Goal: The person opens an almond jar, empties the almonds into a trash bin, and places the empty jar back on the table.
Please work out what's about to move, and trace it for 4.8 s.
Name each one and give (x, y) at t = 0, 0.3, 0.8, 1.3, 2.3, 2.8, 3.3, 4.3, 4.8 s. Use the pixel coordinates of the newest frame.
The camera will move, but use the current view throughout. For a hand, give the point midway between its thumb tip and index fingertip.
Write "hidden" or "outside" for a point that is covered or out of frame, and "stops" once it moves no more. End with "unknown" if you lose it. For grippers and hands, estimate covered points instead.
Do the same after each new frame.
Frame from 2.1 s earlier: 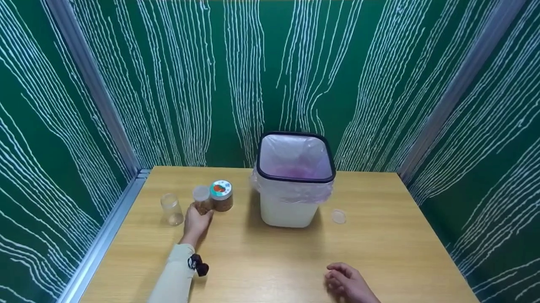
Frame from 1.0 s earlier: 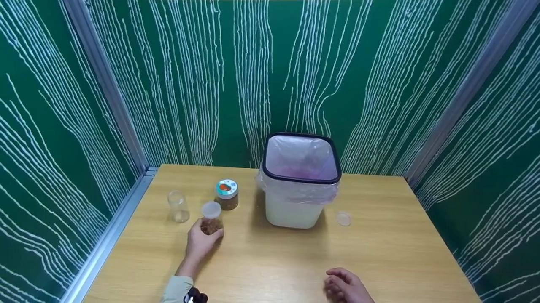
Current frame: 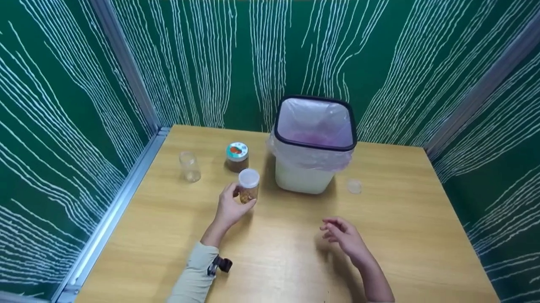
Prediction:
clear plastic almond jar: (248, 188) (256, 192) (269, 203) (280, 214) (290, 215) (291, 218) (290, 223) (290, 228) (289, 231)
translucent plastic jar lid: (249, 178) (260, 182) (280, 195) (294, 208) (310, 210) (313, 214) (312, 222) (311, 226) (312, 230)
left hand: (262, 191) (270, 196) (281, 205) (289, 214) (295, 215) (297, 221) (295, 224) (296, 228) (296, 232)
right hand: (335, 220) (329, 217) (319, 212) (309, 206) (318, 205) (319, 213) (318, 220) (318, 224) (323, 221)

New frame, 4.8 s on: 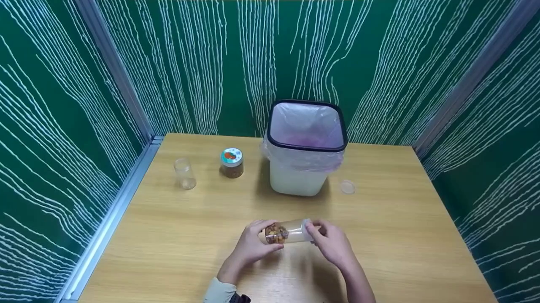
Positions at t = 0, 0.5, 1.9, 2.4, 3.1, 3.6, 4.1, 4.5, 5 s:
clear plastic almond jar: (286, 232) (287, 234) (286, 236) (288, 236) (293, 214) (293, 206) (291, 207) (291, 209) (278, 208)
translucent plastic jar lid: (308, 230) (309, 232) (308, 234) (309, 233) (313, 210) (314, 203) (312, 206) (314, 207) (326, 216)
left hand: (293, 233) (293, 235) (292, 237) (294, 236) (298, 214) (297, 209) (295, 208) (294, 210) (283, 209)
right hand: (318, 221) (314, 228) (315, 230) (323, 218) (323, 206) (324, 197) (319, 204) (323, 207) (337, 213)

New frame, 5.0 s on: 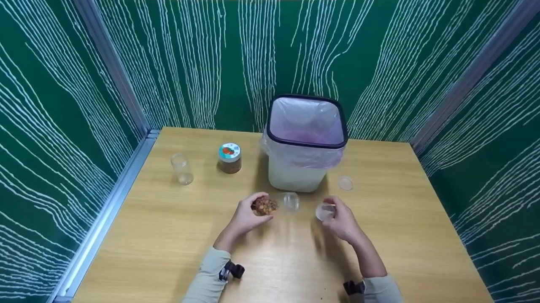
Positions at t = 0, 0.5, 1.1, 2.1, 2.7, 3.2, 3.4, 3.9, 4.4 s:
clear plastic almond jar: (277, 204) (273, 205) (272, 209) (272, 215) (274, 217) (273, 221) (274, 222) stops
translucent plastic jar lid: (325, 212) (331, 213) (339, 209) (340, 216) (347, 210) (355, 201) (355, 197) (357, 195) (359, 194)
left hand: (282, 205) (279, 206) (278, 210) (279, 216) (281, 218) (280, 221) (280, 221) (282, 224) (283, 226)
right hand: (335, 210) (340, 209) (347, 206) (351, 213) (358, 207) (366, 198) (366, 193) (368, 192) (371, 192)

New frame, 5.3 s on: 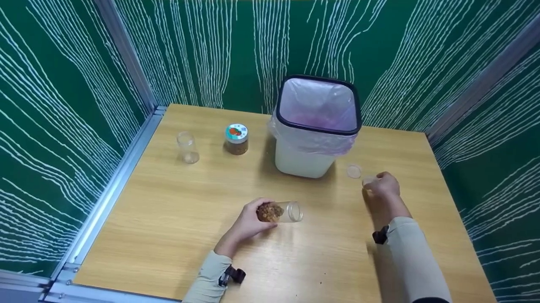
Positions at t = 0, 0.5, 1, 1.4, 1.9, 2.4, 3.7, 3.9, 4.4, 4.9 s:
clear plastic almond jar: (280, 212) (278, 211) (271, 209) (264, 207) (252, 198) (236, 162) (278, 80) (285, 80) (288, 88) (295, 90)
left hand: (287, 212) (285, 211) (277, 209) (271, 207) (260, 197) (243, 162) (280, 80) (284, 80) (286, 84) (291, 84)
right hand: (382, 179) (382, 181) (393, 160) (393, 126) (376, 106) (371, 111) stops

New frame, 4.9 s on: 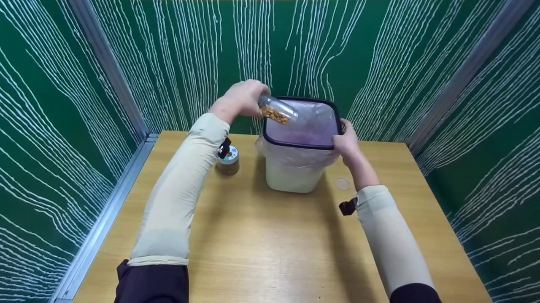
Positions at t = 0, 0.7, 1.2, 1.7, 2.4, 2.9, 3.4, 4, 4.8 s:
clear plastic almond jar: (278, 110) (283, 113) (285, 114) (286, 111) (286, 111) (289, 99) (258, 98) (236, 112) (217, 150)
left hand: (275, 105) (282, 105) (286, 106) (286, 102) (286, 101) (286, 97) (266, 102) (250, 117) (234, 153)
right hand: (350, 127) (350, 127) (350, 127) (350, 126) (351, 127) (351, 126) (351, 126) (361, 144) (367, 167)

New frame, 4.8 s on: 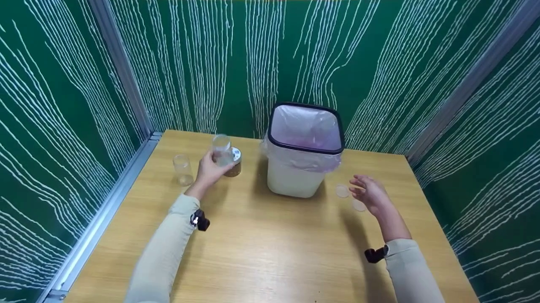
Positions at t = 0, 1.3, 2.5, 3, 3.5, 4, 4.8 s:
clear plastic almond jar: (222, 151) (217, 183) stops
left hand: (238, 155) (232, 187) (235, 232) (256, 235) (280, 241) (288, 244) (259, 186)
right hand: (367, 175) (356, 200) (340, 213) (333, 217) (316, 226) (302, 232) (296, 231)

